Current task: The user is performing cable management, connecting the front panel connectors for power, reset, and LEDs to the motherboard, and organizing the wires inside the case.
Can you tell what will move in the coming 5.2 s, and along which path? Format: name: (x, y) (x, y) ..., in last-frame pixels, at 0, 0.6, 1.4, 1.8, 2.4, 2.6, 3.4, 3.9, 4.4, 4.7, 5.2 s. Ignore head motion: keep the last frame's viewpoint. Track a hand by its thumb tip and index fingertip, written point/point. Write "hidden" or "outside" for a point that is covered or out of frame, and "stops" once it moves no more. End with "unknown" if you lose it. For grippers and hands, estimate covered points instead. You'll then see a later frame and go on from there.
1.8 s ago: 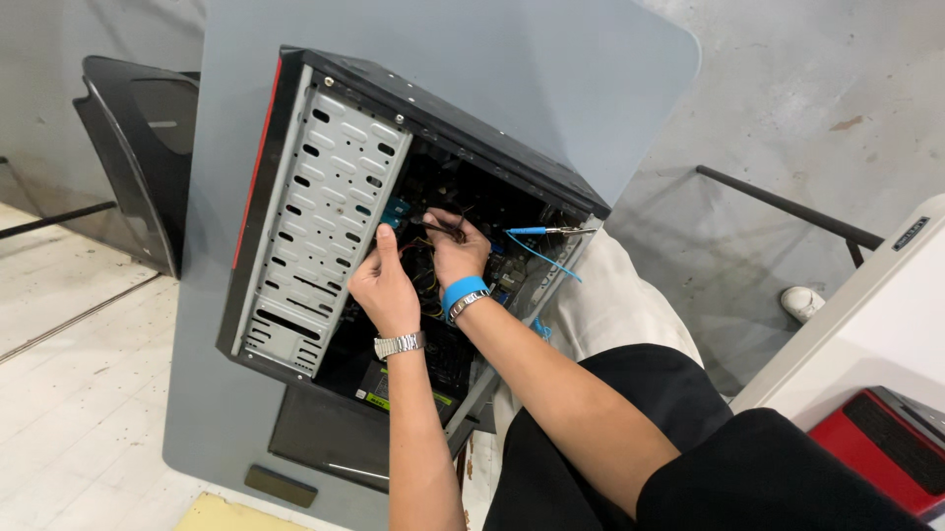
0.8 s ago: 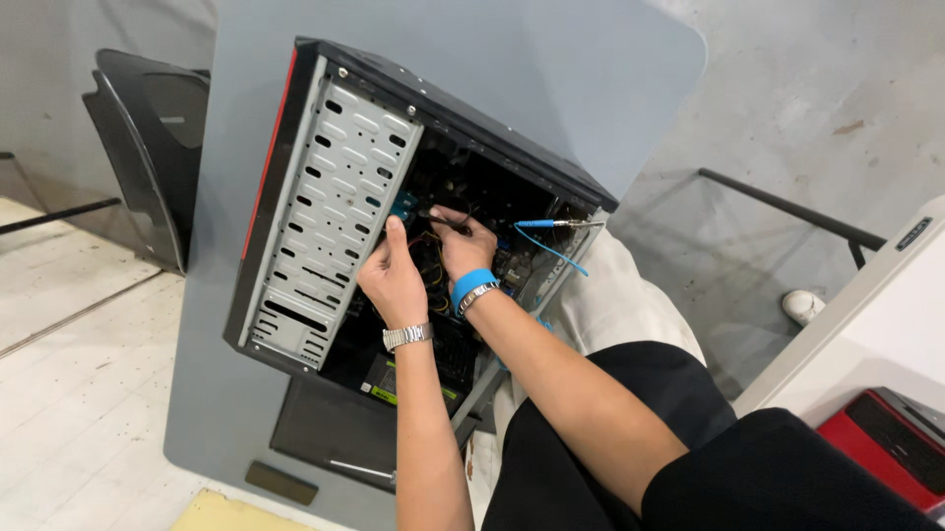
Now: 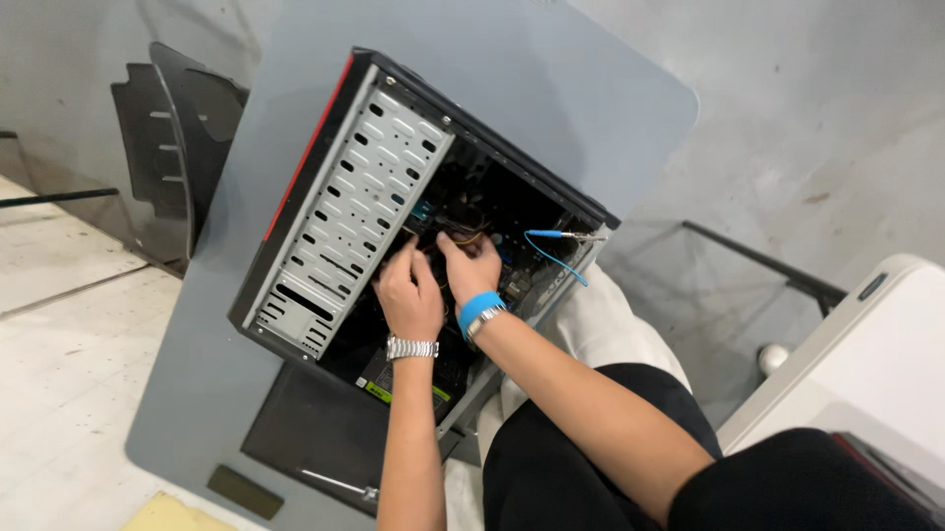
yellow, red and black power cable: (462, 239) (450, 258) (476, 275) (492, 258) (433, 247) (435, 247) (443, 244) (443, 245) (441, 251) (454, 259) (451, 252)
thin multicolored wires with white connector: hidden hidden hidden hidden hidden hidden hidden hidden (431, 244) (431, 244) (406, 250)
left hand: (416, 261)/(420, 247) (423, 278)/(429, 276) (467, 306)/(471, 304) (481, 289)/(488, 275) (408, 265)/(409, 252) (409, 265)/(410, 252) (413, 262)/(416, 249) (416, 261)/(418, 251) (425, 274)/(422, 258) (445, 273)/(445, 296) (452, 273)/(426, 244)
right hand: (436, 240)/(456, 237) (500, 344)/(496, 329) (490, 308)/(498, 308) (512, 299)/(524, 299) (498, 268)/(479, 237) (506, 279)/(495, 235) (504, 290)/(508, 249) (524, 253)/(510, 246) (507, 314)/(495, 271) (497, 310)/(489, 261) (486, 295)/(462, 250)

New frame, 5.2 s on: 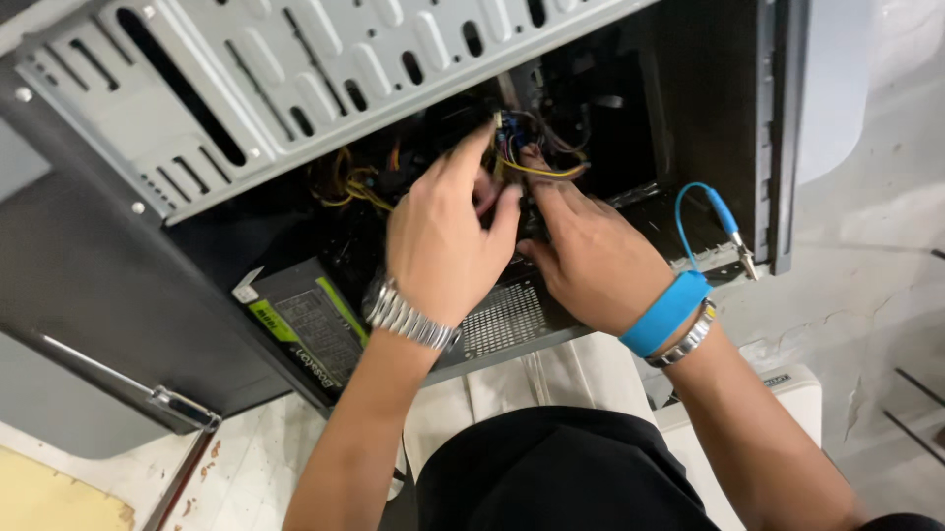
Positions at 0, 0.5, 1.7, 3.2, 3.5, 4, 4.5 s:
yellow, red and black power cable: (529, 171) (524, 172) (516, 173) (541, 151) (535, 146) (525, 150) (540, 163)
thin multicolored wires with white connector: (506, 136) (495, 133) (478, 145) hidden hidden (486, 146) (513, 189)
left hand: (509, 205)/(492, 131) (478, 182)/(488, 150) (482, 177)/(489, 146) (471, 112)/(460, 101) (464, 100)/(450, 106) (436, 106)/(443, 168) (494, 161)/(491, 166)
right hand: (520, 255)/(521, 170) (517, 258)/(513, 158) (521, 273)/(508, 202) (535, 270)/(524, 209) (563, 289)/(551, 224) (626, 348)/(621, 295) (743, 247)/(742, 238)

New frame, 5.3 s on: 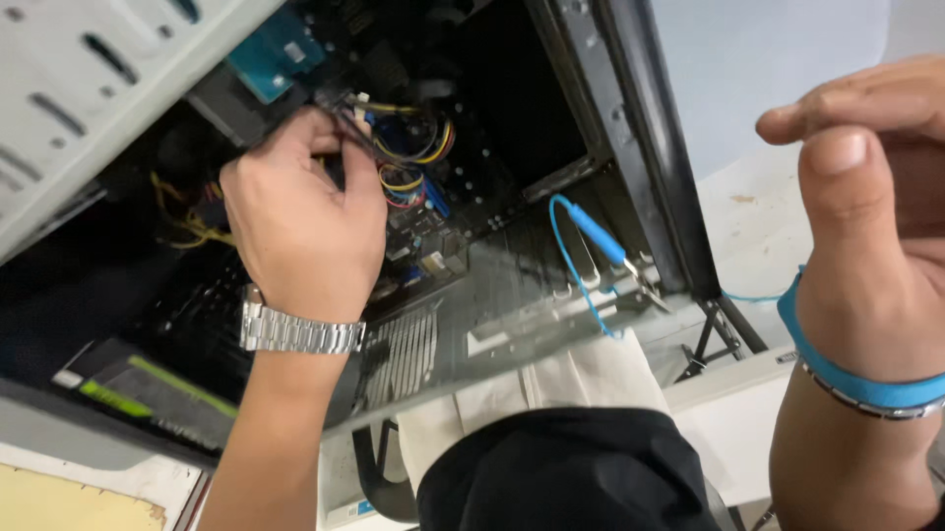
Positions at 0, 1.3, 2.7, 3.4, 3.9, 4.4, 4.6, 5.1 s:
yellow, red and black power cable: (387, 152) (429, 174) (433, 193) (442, 198) (453, 194) (439, 193) (446, 191) (428, 195)
left hand: (349, 143)/(361, 158) (404, 178)/(366, 214) (198, 276)/(184, 310) (115, 360)/(94, 389) (142, 361)/(111, 395) (144, 360)/(118, 394) (132, 366)/(115, 393) (145, 356)/(116, 387)
right hand: (838, 143)/(814, 120) (486, 190)/(485, 183) (562, 97)/(552, 61) (540, 107)/(530, 61) (562, 73)/(557, 45) (531, 58)/(517, 38) (538, 55)/(536, 48) (477, 97)/(493, 37)

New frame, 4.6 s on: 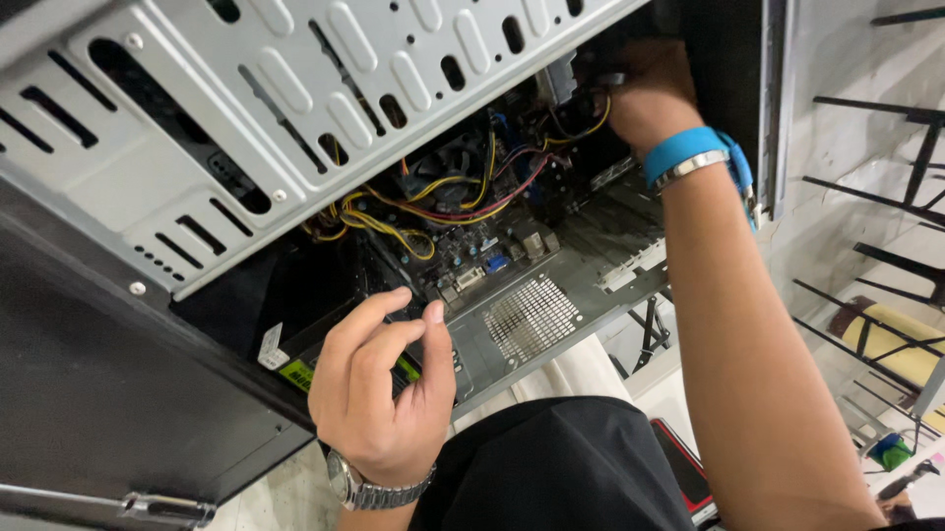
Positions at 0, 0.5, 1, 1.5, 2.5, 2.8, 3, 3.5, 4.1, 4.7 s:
yellow, red and black power cable: (505, 201) (507, 200) (506, 199) (511, 201) (509, 195) (509, 197) (509, 198) (510, 188) (509, 175) (473, 177)
left hand: (433, 308)/(420, 333) (432, 302)/(417, 329) (419, 304)/(404, 334) (412, 305)/(396, 333) (405, 310)/(393, 340) (407, 313)/(392, 343) (411, 311)/(400, 342) (412, 331)/(400, 362) (355, 376)/(350, 409) (373, 375)/(365, 405)
right hand: (591, 92)/(586, 88) (557, 120)/(570, 78) (577, 89)/(576, 82) (570, 111)/(581, 77) (572, 106)/(581, 73) (583, 89)/(589, 85) (584, 76)/(580, 64) (586, 86)/(589, 84) (578, 129)/(606, 117) (543, 222)/(546, 214)

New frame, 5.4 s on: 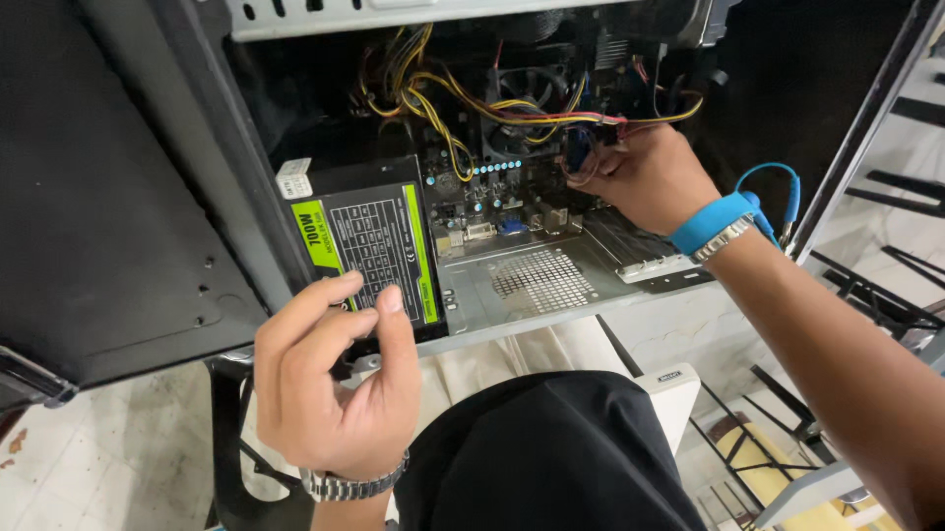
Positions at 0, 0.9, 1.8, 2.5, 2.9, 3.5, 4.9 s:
thin multicolored wires with white connector: (582, 165) (586, 169) (571, 169) (564, 174) (556, 173) (549, 175) (623, 159)
left hand: (385, 291)/(370, 322) (397, 286)/(379, 311) (401, 283)/(383, 311) (401, 285)/(383, 313) (399, 286)/(381, 315) (401, 284)/(383, 315) (408, 276)/(391, 305)
right hand: (577, 189)/(589, 186) (596, 175)/(598, 196) (561, 188)/(577, 169) (549, 210)/(572, 206) (544, 209)/(575, 208) (547, 207)/(573, 210) (678, 173)/(665, 179)

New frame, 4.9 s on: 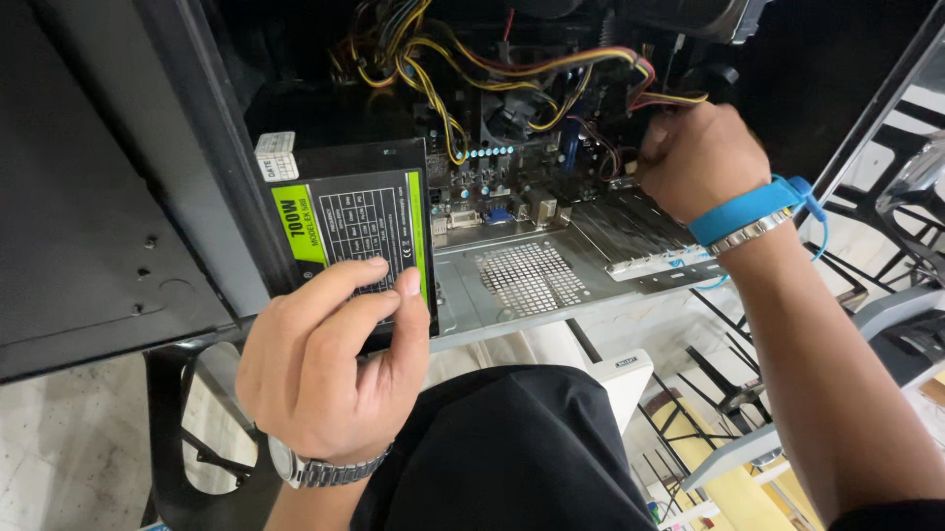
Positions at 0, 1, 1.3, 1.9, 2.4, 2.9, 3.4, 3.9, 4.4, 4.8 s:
thin multicolored wires with white connector: (608, 152) (603, 154) (605, 159) (610, 154) (602, 156) (626, 175) (709, 153) (660, 116) (544, 178) (628, 145)
left hand: (405, 274)/(386, 306) (408, 277)/(389, 308) (411, 277)/(389, 306) (412, 275)/(390, 303) (411, 278)/(391, 305) (626, 228)/(620, 194) (681, 165)/(746, 117) (646, 124)/(635, 106) (570, 190)/(580, 178) (598, 142)/(591, 136)
right hand: (661, 170)/(648, 175) (627, 178)/(640, 185) (640, 176)/(638, 178) (652, 154)/(667, 177) (636, 190)/(622, 196) (635, 221)/(634, 221) (725, 175)/(697, 172) (623, 211)/(620, 157) (559, 165)/(565, 108) (646, 196)/(655, 138)

